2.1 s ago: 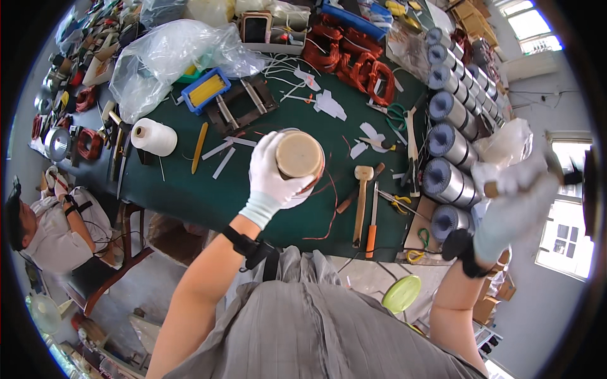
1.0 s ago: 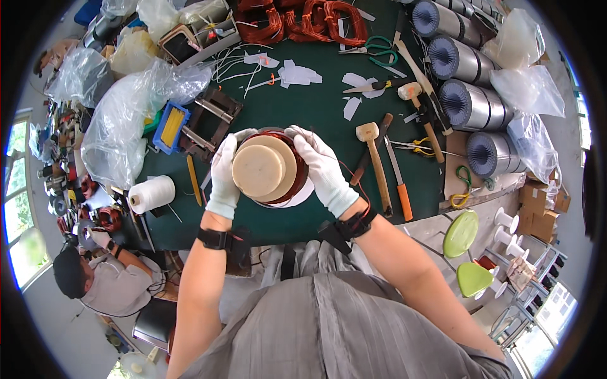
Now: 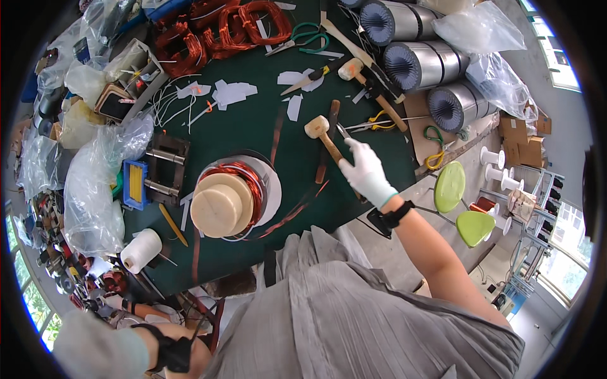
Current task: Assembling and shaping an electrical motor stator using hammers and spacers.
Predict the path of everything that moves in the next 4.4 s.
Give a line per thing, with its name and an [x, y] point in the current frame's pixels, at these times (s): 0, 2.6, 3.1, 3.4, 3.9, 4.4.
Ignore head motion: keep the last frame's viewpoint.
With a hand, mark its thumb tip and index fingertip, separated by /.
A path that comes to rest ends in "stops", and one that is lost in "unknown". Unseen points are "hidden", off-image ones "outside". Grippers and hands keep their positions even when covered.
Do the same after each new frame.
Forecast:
motor stator with copper windings: [237, 189] [222, 183] [213, 176] [214, 174] [205, 173] [205, 174]
pale wooden handle with black tape: [362, 57] [242, 172] [238, 175] [235, 169] [281, 82] [229, 170]
left hand: [74, 312]/[75, 300] [252, 237]/[260, 226] [232, 221]/[235, 201] [242, 225]/[241, 208] [236, 222]/[226, 192] [247, 225]/[248, 205]
right hand: [345, 159]/[348, 142] [284, 190]/[255, 158] [286, 192]/[255, 163] [279, 175]/[251, 152] [281, 116]/[268, 82] [278, 160]/[244, 142]

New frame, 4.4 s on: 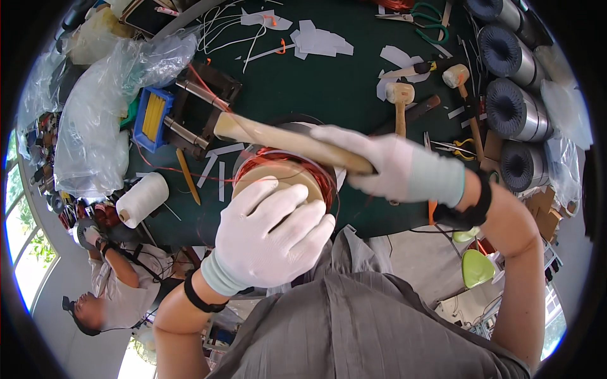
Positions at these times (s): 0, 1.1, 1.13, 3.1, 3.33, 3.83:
motor stator with copper windings: [286, 163] [282, 166] [282, 168] [256, 164] [286, 171] [272, 178]
beige stepped plastic shaping plug: [280, 187] [295, 201] [298, 202] [173, 229] stops
pale wooden handle with black tape: [302, 147] [317, 61] [333, 49] [391, 120] stops
left hand: [311, 238]/[329, 221] [317, 237]/[319, 188] [321, 238]/[324, 189] [239, 185]/[230, 178] [261, 210]/[267, 179] [244, 211]/[249, 202]
right hand: [368, 159]/[334, 116] [367, 125]/[325, 72] [369, 112]/[335, 49] [309, 150]/[293, 134] [321, 143]/[311, 140] [260, 216]/[266, 207]

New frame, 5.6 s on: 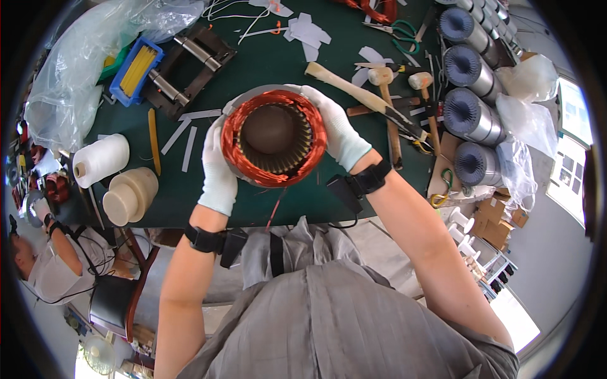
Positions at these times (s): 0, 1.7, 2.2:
large wooden-handled mallet: [389, 112] [520, 192] [441, 221]
left hand: [219, 128]/[225, 115] [285, 175]/[223, 127] [294, 176]/[230, 124]
right hand: [301, 87]/[280, 87] [510, 189]/[507, 160] [441, 220]/[431, 198]

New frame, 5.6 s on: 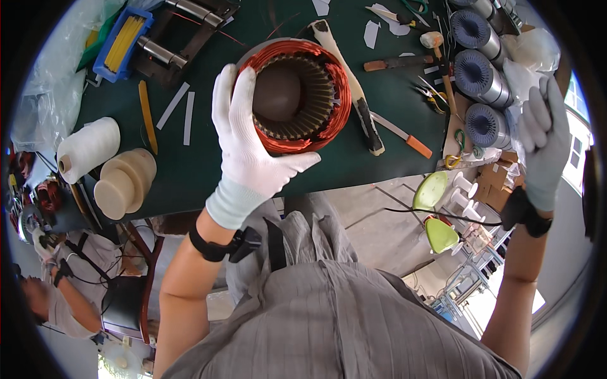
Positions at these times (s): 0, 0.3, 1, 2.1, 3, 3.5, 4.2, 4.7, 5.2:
large wooden-handled mallet: [555, 81] [399, 54] [366, 135] [416, 68] stops
blue chair with patterned cushion: [342, 256] [342, 256] [342, 256] [342, 256] [342, 256] [299, 254] hidden hidden hidden
left hand: [306, 155]/[254, 69] [294, 154]/[242, 69] [297, 152]/[252, 66] [291, 275]/[288, 275] [252, 372]/[251, 378] [278, 229]/[272, 218] [259, 194]/[253, 185] [235, 250]/[232, 242] [244, 214]/[243, 205]
right hand: [533, 108]/[510, 97] [468, 130]/[466, 123] [406, 194]/[404, 183] [391, 233]/[387, 232] [412, 67]/[406, 61] [427, 74]/[422, 65] [390, 155]/[389, 146] [364, 155]/[363, 145] [344, 148]/[343, 138]

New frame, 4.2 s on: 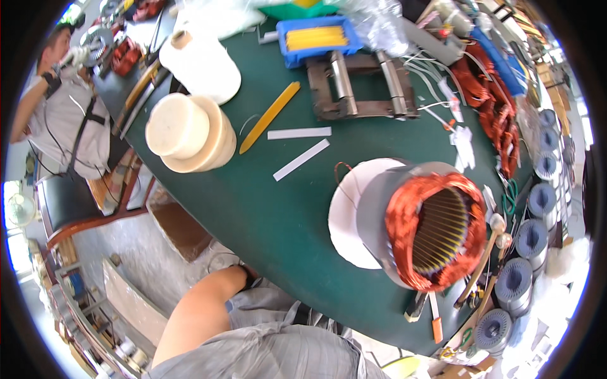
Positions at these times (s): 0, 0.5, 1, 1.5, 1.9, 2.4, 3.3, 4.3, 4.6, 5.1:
motor stator with copper windings: [425, 227] [425, 227] [425, 227] [425, 227] [425, 227] [425, 227] [425, 227] [425, 227] [425, 227] [415, 201]
beige stepped plastic shaping plug: [190, 133] [190, 133] [190, 133] [190, 133] [190, 133] [190, 133] [190, 133] [181, 134] [186, 127] [209, 190]
left hand: [259, 271]/[260, 260] [193, 290]/[196, 281] [230, 273]/[236, 266] [211, 299]/[215, 293] [197, 304]/[200, 300] [245, 245]/[250, 242] [249, 239]/[249, 236] [211, 143]/[177, 105] [197, 133]/[172, 96] [359, 151]/[367, 148]
right hand: [404, 323]/[407, 315] [381, 310]/[385, 301] [366, 293]/[371, 284] [373, 279]/[377, 270] [366, 279]/[370, 271] [352, 275]/[357, 268] [346, 276]/[350, 270] [356, 306]/[352, 301] [352, 334]/[342, 329] [430, 277]/[437, 263]

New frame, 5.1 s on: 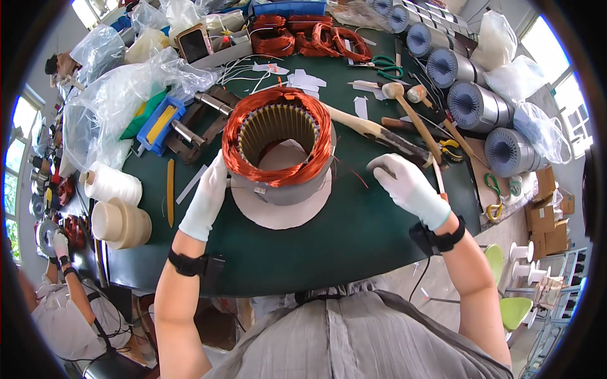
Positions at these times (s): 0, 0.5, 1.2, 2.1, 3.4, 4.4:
motor stator with copper windings: [279, 145] [277, 152] [314, 186] [310, 186] [295, 188] [295, 188]
left hand: [221, 159]/[234, 154] [229, 165]/[239, 155] [301, 144]/[301, 124] [315, 139]/[326, 116] [241, 251]/[237, 225] [274, 266]/[263, 253]
right hand: [371, 176]/[365, 162] [312, 121]/[296, 123] [394, 225]/[388, 211] [394, 223]/[387, 215] [393, 251]/[389, 230] [444, 102]/[444, 104]

